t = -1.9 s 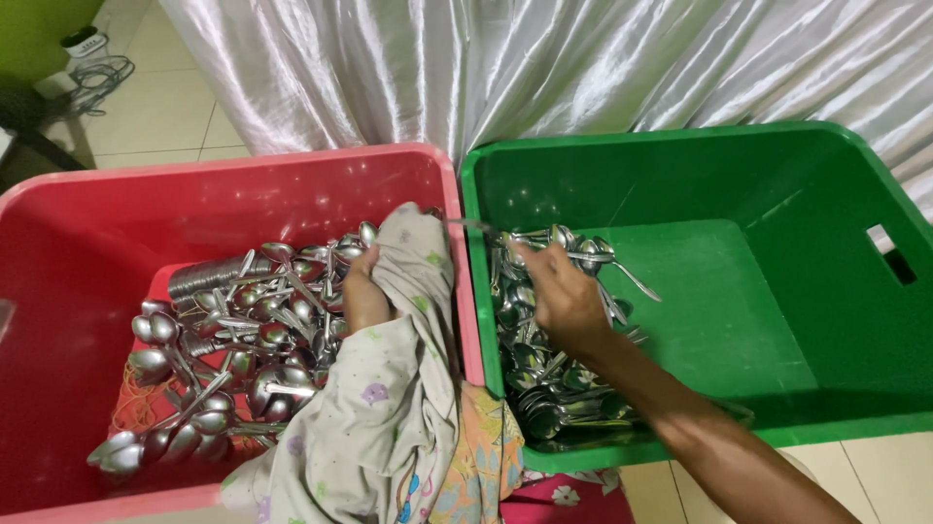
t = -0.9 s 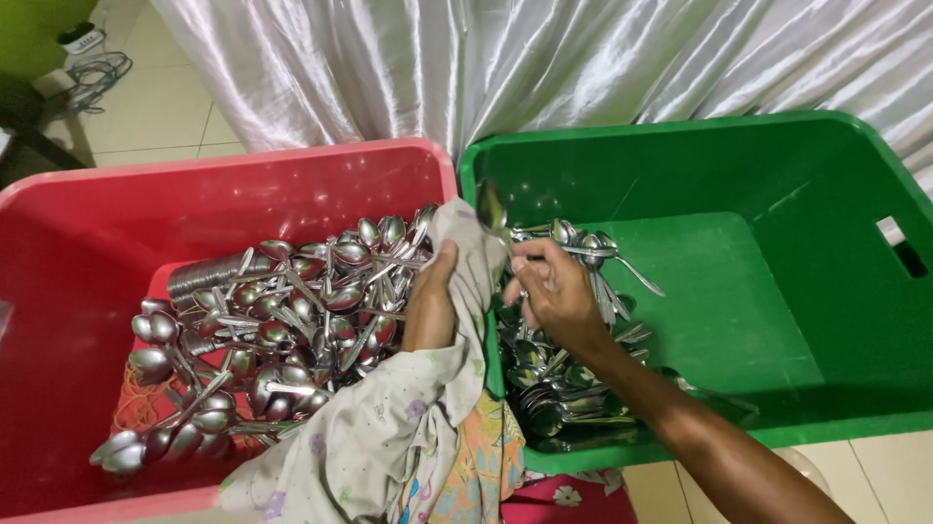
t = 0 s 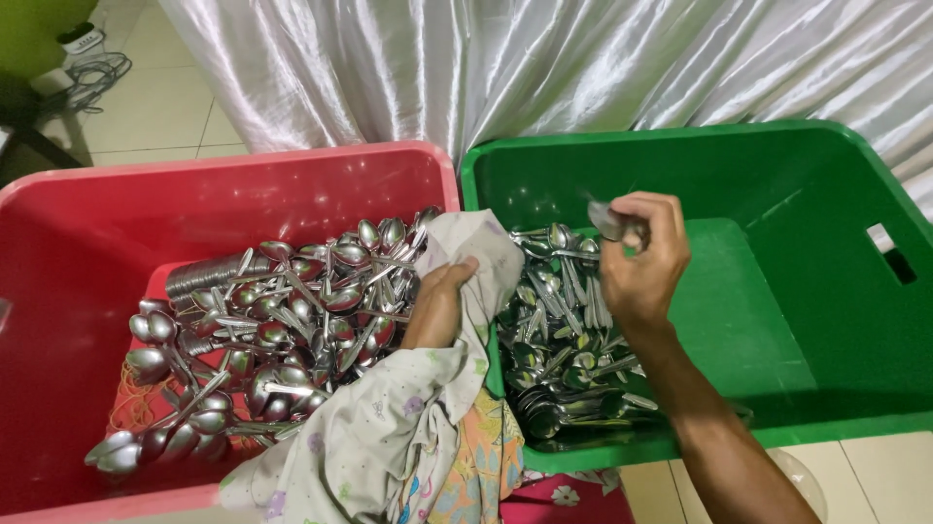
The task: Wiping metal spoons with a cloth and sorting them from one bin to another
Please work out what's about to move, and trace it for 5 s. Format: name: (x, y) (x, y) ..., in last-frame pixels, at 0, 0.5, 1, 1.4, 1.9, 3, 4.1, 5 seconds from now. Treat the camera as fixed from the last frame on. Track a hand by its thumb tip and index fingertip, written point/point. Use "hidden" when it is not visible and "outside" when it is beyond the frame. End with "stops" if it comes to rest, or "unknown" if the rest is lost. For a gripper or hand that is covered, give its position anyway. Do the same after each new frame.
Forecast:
white floral cloth: (397, 396) (392, 396) (389, 390) (379, 388) (397, 394) (399, 398) (397, 400) (404, 405)
metal spoon: (612, 223) (491, 251) (478, 258) (528, 253) (503, 248) (551, 253) (535, 257) hidden
left hand: (486, 261)/(496, 278) (472, 257)/(480, 261) (435, 256)/(448, 256) (409, 232)/(411, 234) (478, 268)/(480, 255) (473, 270)/(479, 275) (472, 277)/(486, 268) (475, 275)/(480, 266)
right hand: (613, 213)/(611, 208) (513, 267)/(511, 282) (503, 284)/(507, 291) (579, 249)/(582, 253) (544, 257)/(558, 266) (578, 253)/(593, 254) (562, 251)/(569, 252) (555, 206)/(550, 213)

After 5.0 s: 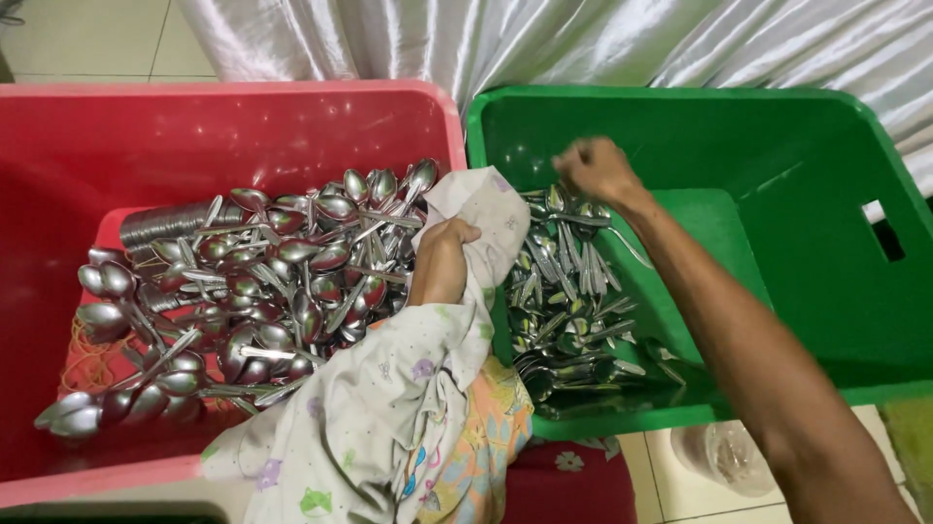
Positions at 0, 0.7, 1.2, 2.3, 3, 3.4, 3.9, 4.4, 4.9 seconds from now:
white floral cloth: (397, 371) (399, 362) (406, 361) (389, 363) (388, 360) (384, 360) (380, 357) (388, 360) (390, 361)
metal spoon: hidden hidden hidden (525, 214) (531, 218) (529, 219) (537, 217) (540, 227) (538, 236)
left hand: (476, 237)/(478, 227) (476, 238)/(479, 234) (486, 229)/(494, 231) (452, 219)/(456, 224) (452, 223)/(454, 224) (447, 212)/(447, 214) (433, 224)/(429, 227) (459, 216)/(456, 221) (463, 229)/(453, 227)
right hand: (560, 166)/(552, 174) (577, 228)/(576, 220) (565, 252)/(576, 243) (545, 237)/(532, 239) (550, 228)/(536, 227) (550, 228)/(535, 231) (556, 229)/(550, 240) (553, 233)/(556, 252) (548, 239)/(556, 251)

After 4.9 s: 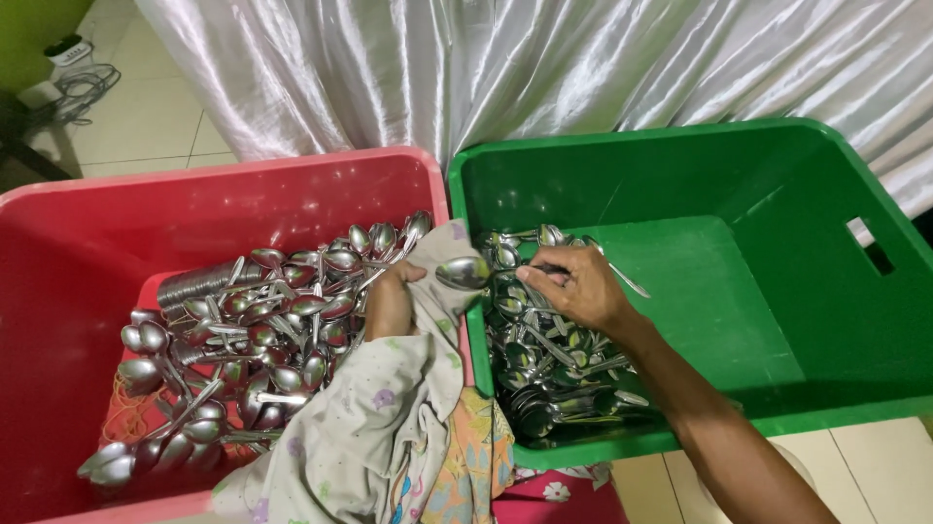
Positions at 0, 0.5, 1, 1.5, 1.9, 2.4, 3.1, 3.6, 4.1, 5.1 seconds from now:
metal spoon: (513, 272) (543, 233) (510, 262) (507, 274) (501, 278) (504, 265) (507, 261) (510, 285) (537, 208) (478, 260)
left hand: (441, 270)/(438, 269) (456, 267)/(457, 264) (450, 256)/(454, 243) (448, 260)/(460, 257) (449, 275)/(463, 266) (421, 272)/(431, 268) (464, 278)/(477, 250) (478, 291)/(505, 265) (459, 290)/(467, 273) (457, 286)/(463, 279)
right hand: (523, 274)/(532, 285) (557, 235)/(580, 277) (523, 260)/(554, 311) (520, 273)/(555, 315) (509, 272)/(541, 314) (517, 266)/(534, 311) (507, 274)/(515, 292) (511, 276)/(512, 237) (536, 258)/(536, 243) (519, 267)/(515, 260)

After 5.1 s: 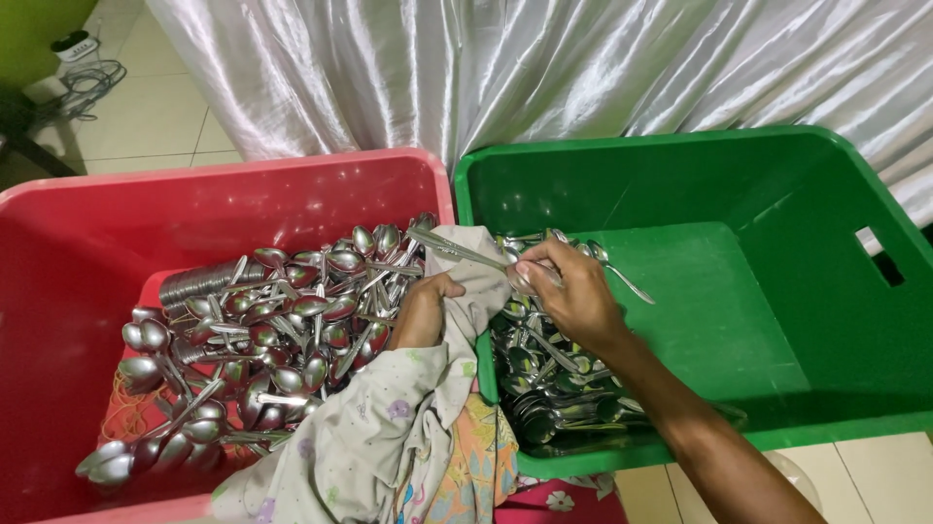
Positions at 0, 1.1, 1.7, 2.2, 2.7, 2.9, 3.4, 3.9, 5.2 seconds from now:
white floral cloth: (391, 402) (386, 402) (380, 401) (372, 395) (381, 406) (384, 399) stops
metal spoon: (484, 262) (495, 229) (462, 260) (485, 263) (410, 247) hidden hidden hidden hidden
left hand: (462, 288)/(468, 281) (468, 275)/(473, 266) (469, 271)/(469, 267) (397, 251)/(402, 252) (455, 286)/(467, 271) (446, 286)/(470, 267) (447, 278)/(448, 273) (445, 281)/(446, 270) (454, 276)/(448, 269)
right hand: (525, 271)/(521, 263) (541, 254)/(535, 241) (503, 281)/(490, 249) (532, 272)/(512, 242) (404, 253)/(401, 173) (453, 331)/(457, 355) (585, 296)/(560, 305) (537, 275)/(544, 283) (495, 278)/(486, 266)

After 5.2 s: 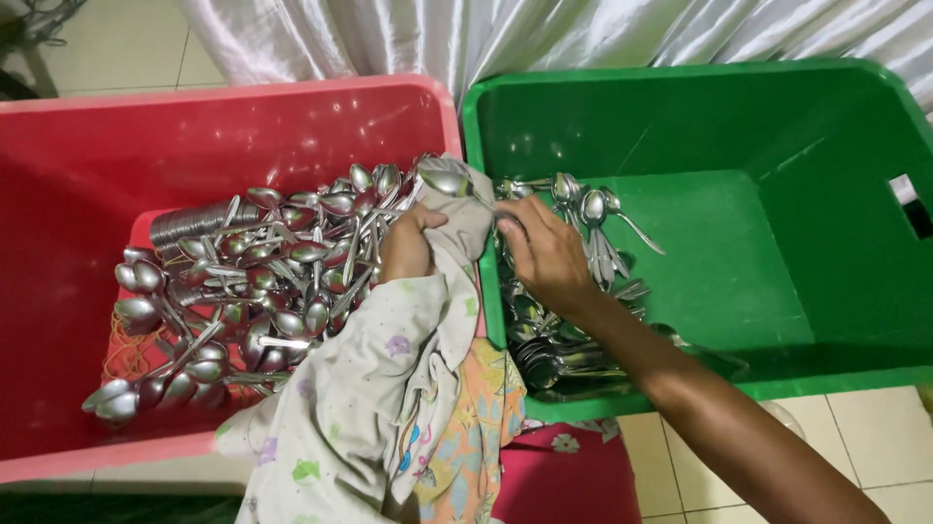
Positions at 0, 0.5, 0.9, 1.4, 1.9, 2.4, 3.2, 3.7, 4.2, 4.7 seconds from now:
metal spoon: (490, 205) (512, 209) (512, 208) (513, 206) (531, 196) (540, 185) (519, 194) (511, 212) (509, 217) (521, 247)
left hand: (462, 220)/(454, 214) (431, 220)/(434, 212) (434, 218)/(440, 208) (477, 230)/(480, 184) (428, 196)/(433, 197) (433, 213)/(436, 204) (478, 232)/(489, 182) (438, 221)/(447, 199) (477, 228)/(489, 183) (511, 244)/(530, 205)
right hand: (505, 223)/(495, 211) (527, 218)/(519, 209) (527, 214)/(514, 210) (523, 218)/(507, 216) (548, 209)/(536, 217) (556, 195)/(541, 221) (531, 216)/(521, 228) (520, 226)/(521, 237) (509, 224)/(513, 233) (521, 212)/(516, 192)

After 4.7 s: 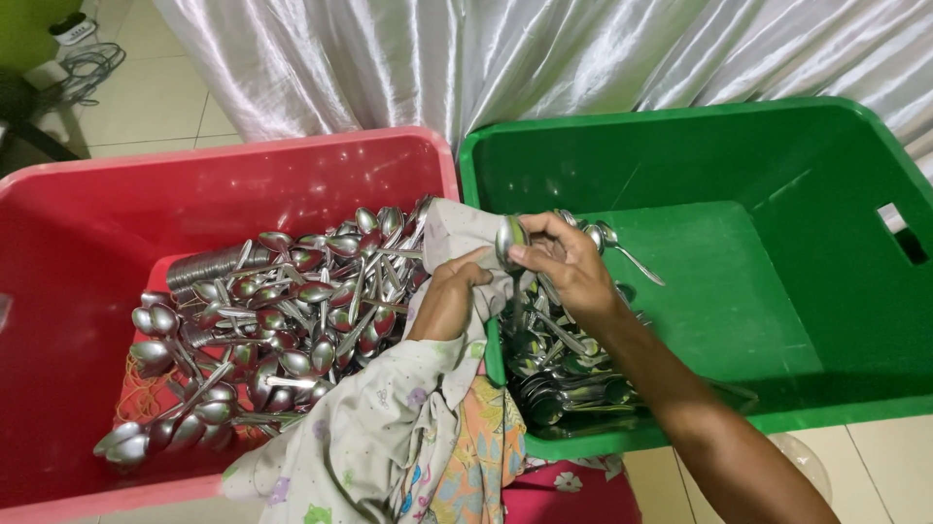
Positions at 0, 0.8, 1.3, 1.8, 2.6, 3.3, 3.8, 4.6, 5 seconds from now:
white floral cloth: (401, 390) (400, 388) (395, 387) (395, 388) (393, 409) (390, 402) (392, 409) stops
metal spoon: (516, 284) (603, 205) (482, 228) (484, 228) (509, 231) (545, 232) (534, 242) stops
left hand: (504, 283)/(523, 245) (488, 273)/(501, 254) (470, 264)/(476, 250) (468, 260)/(472, 246) (494, 281)/(509, 251) (472, 271)/(480, 233) (494, 284)/(521, 254) stops
right hand: (515, 251)/(510, 232) (651, 172)/(664, 166) (504, 287)/(509, 296) (507, 278)/(505, 285) (541, 245)/(533, 230) (594, 236)/(579, 223) (571, 244)/(557, 232) (563, 245)/(546, 231) (563, 246)/(547, 232)

